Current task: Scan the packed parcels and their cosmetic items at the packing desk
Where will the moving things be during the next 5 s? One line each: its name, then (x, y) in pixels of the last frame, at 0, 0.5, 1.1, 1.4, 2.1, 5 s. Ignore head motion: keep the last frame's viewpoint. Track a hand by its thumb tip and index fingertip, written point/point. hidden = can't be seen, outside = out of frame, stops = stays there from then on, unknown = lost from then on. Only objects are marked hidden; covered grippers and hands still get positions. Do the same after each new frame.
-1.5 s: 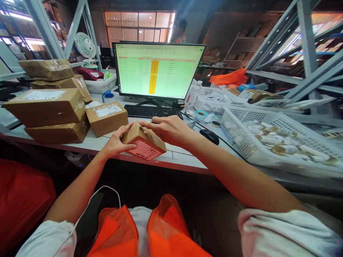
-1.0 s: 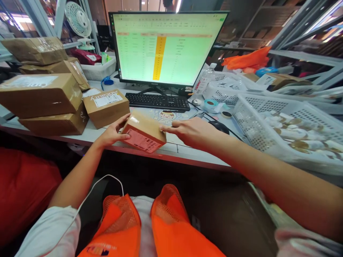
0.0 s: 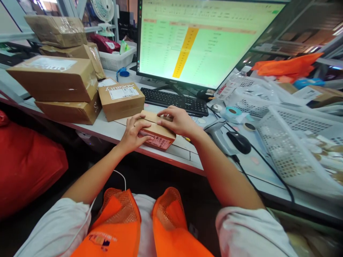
left hand: (153, 138)/(149, 126) (152, 137)/(148, 127) (152, 132)/(149, 126) (151, 125)/(156, 115) (140, 127)/(152, 132) unknown
right hand: (157, 123)/(156, 117) (157, 119)/(159, 119) (163, 104)/(163, 108) (163, 105)/(162, 113) (169, 132)/(156, 134) unknown

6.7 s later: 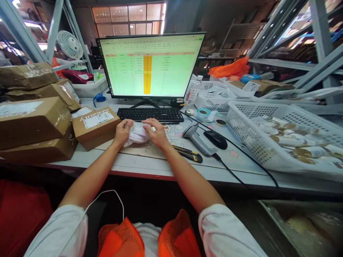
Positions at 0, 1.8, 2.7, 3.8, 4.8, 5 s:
grey barcode scanner: (198, 140) (198, 140) (160, 121) (140, 119) (179, 123) (176, 122)
small white-capped cosmetic bottle: (154, 133) (154, 133) (154, 133) (154, 133) (159, 133) (158, 125)
left hand: (132, 121)/(133, 125) (137, 128)/(136, 122) (127, 126)/(131, 124) (125, 125)/(127, 126) (154, 136)/(159, 133) (162, 129)/(155, 127)
right hand: (143, 125)/(142, 123) (313, 173)/(287, 164) (162, 127)/(170, 132) (141, 123)/(150, 125) (177, 129)/(186, 132) (176, 129)/(183, 132)

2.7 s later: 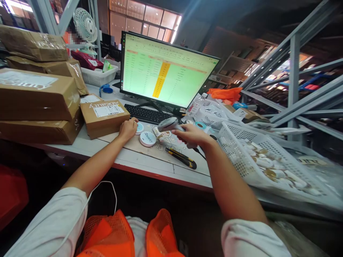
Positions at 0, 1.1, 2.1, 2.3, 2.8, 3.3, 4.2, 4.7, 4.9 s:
grey barcode scanner: (173, 126) (154, 119) (185, 130) (183, 129) (173, 125) (172, 130) (176, 138) (181, 142) (181, 142)
small white-capped cosmetic bottle: (158, 133) (158, 133) (162, 136) (164, 128) (150, 119) (152, 118) (152, 121) (155, 125) (156, 124)
left hand: (134, 123)/(138, 122) (133, 122)/(134, 122) (157, 138)/(163, 136) (168, 133)/(161, 130) (159, 116)/(152, 117) (159, 115)/(152, 116) (160, 120)/(155, 118) (163, 127)/(159, 126) (163, 127)/(159, 126)
right hand: (171, 131)/(177, 137) (152, 123)/(160, 127) (183, 136)/(189, 140) (183, 136)/(187, 139) (174, 133)/(175, 135) (172, 137)/(172, 138) (178, 143)/(180, 140) (205, 148)/(205, 141) (205, 147)/(205, 142)

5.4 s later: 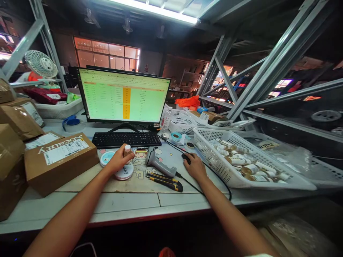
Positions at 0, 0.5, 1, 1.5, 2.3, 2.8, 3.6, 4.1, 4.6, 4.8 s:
black computer mouse: (187, 158) (187, 159) (186, 158) (191, 161) (185, 155) (176, 153) (176, 153) (179, 157) stops
small white-capped cosmetic bottle: (127, 151) (127, 151) (127, 151) (126, 151) (127, 151) (128, 151) (128, 151) (143, 158) (225, 144) hidden
left hand: (135, 154)/(131, 153) (135, 154)/(131, 153) (135, 154)/(131, 153) (134, 154)/(130, 153) (133, 154)/(130, 153) (134, 154)/(130, 153) (134, 154)/(129, 153) (142, 164)/(142, 156) (131, 183)/(133, 160) (131, 178)/(133, 157)
right hand: (185, 159)/(184, 154) (186, 159)/(185, 154) (186, 159)/(186, 151) (155, 142)/(153, 139) (182, 155)/(181, 147) (174, 154)/(173, 148) (174, 154)/(175, 150) (148, 162)/(146, 148) (215, 146)/(209, 151) (210, 152)/(206, 155)

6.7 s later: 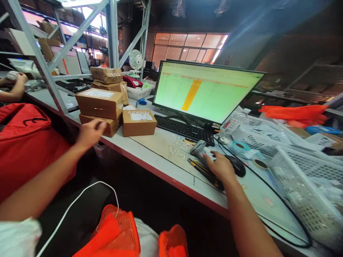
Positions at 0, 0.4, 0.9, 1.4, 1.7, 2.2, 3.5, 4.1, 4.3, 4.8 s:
Sbeauty cardboard box: (139, 122) (141, 121) (149, 132) (149, 132) (149, 133) (146, 134) (151, 139) (150, 140) (150, 141) (152, 144)
yellow and black utility knife: (206, 173) (206, 173) (206, 173) (206, 173) (206, 173) (206, 173) hidden (190, 137) (189, 139) (192, 148)
grey barcode scanner: (202, 151) (202, 150) (200, 149) (189, 148) (218, 155) (228, 167) stops
left hand: (114, 123)/(114, 121) (140, 130)/(139, 121) (137, 150)/(136, 140) (141, 142)/(128, 121) (140, 142)/(130, 121) (140, 143)/(130, 121) (139, 145)/(138, 132) (138, 146)/(141, 135) stops
right hand: (205, 155)/(211, 153) (201, 157)/(207, 153) (198, 155)/(202, 155) (191, 158)/(191, 152) (215, 162)/(222, 161) (202, 138)/(201, 133) unknown

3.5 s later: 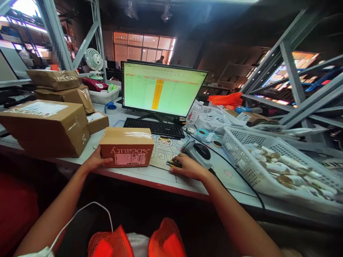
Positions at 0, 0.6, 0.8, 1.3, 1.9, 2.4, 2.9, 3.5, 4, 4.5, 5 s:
Sbeauty cardboard box: (127, 147) (127, 148) (127, 149) (129, 152) (131, 150) (122, 153) (122, 158) (123, 155) (143, 156) (142, 153) (128, 148)
yellow and black utility knife: hidden (164, 139) (164, 142) (169, 153) (178, 167) (179, 165) (159, 160) (152, 168) (188, 168) (165, 157) (175, 154)
left hand: (114, 158)/(111, 142) (113, 161)/(115, 145) (113, 161)/(115, 146) (115, 163)/(116, 147) (118, 161)/(110, 139) (126, 163)/(132, 137) (126, 167)/(134, 142) (125, 165)/(129, 140) (130, 173)/(122, 135) (128, 171)/(123, 133) (111, 153)/(108, 130)

